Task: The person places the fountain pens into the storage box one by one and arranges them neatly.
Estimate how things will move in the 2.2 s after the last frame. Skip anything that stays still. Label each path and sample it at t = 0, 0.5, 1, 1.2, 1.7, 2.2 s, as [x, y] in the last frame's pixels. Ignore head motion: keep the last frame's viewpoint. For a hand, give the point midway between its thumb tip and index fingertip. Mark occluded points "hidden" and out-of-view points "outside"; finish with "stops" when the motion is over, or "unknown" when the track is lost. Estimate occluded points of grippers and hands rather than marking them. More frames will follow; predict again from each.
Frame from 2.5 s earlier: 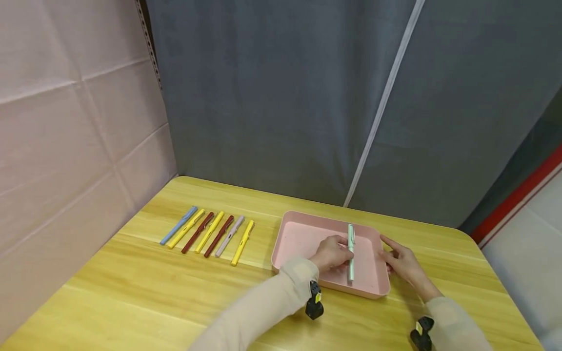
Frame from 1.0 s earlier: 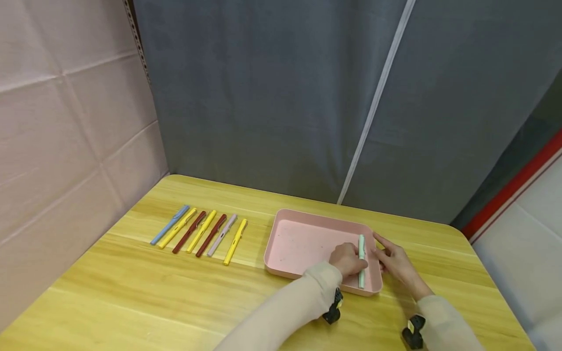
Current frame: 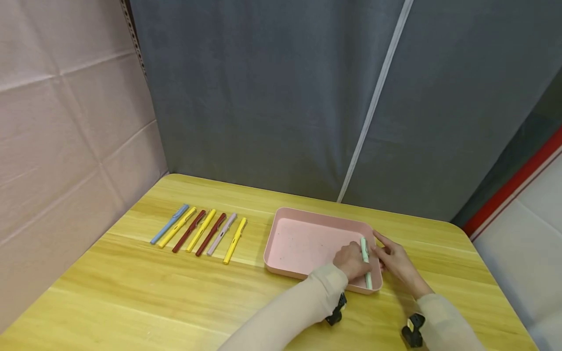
left hand: [369, 263] [368, 263] [365, 259] [361, 255] [356, 246] [344, 233]

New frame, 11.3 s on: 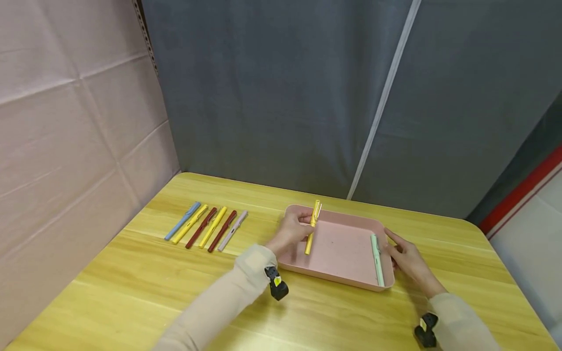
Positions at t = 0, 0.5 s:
yellow fountain pen: [313, 227] [324, 235]
left hand: [315, 223] [326, 231]

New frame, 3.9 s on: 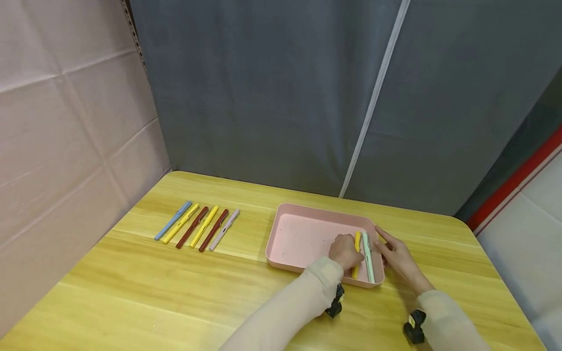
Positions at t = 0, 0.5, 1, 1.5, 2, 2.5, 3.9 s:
left hand: [360, 255] [362, 253] [363, 254] [363, 255] [363, 255] [362, 254] [354, 244]

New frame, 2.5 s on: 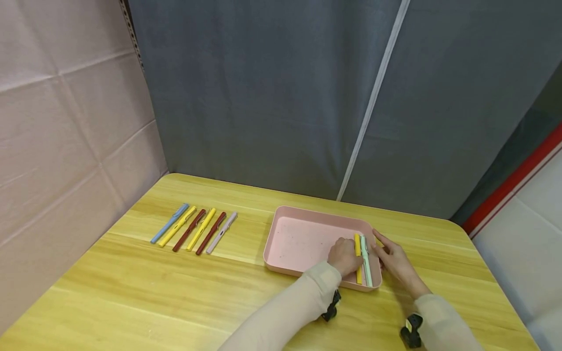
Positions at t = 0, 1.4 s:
left hand: [360, 257] [352, 246]

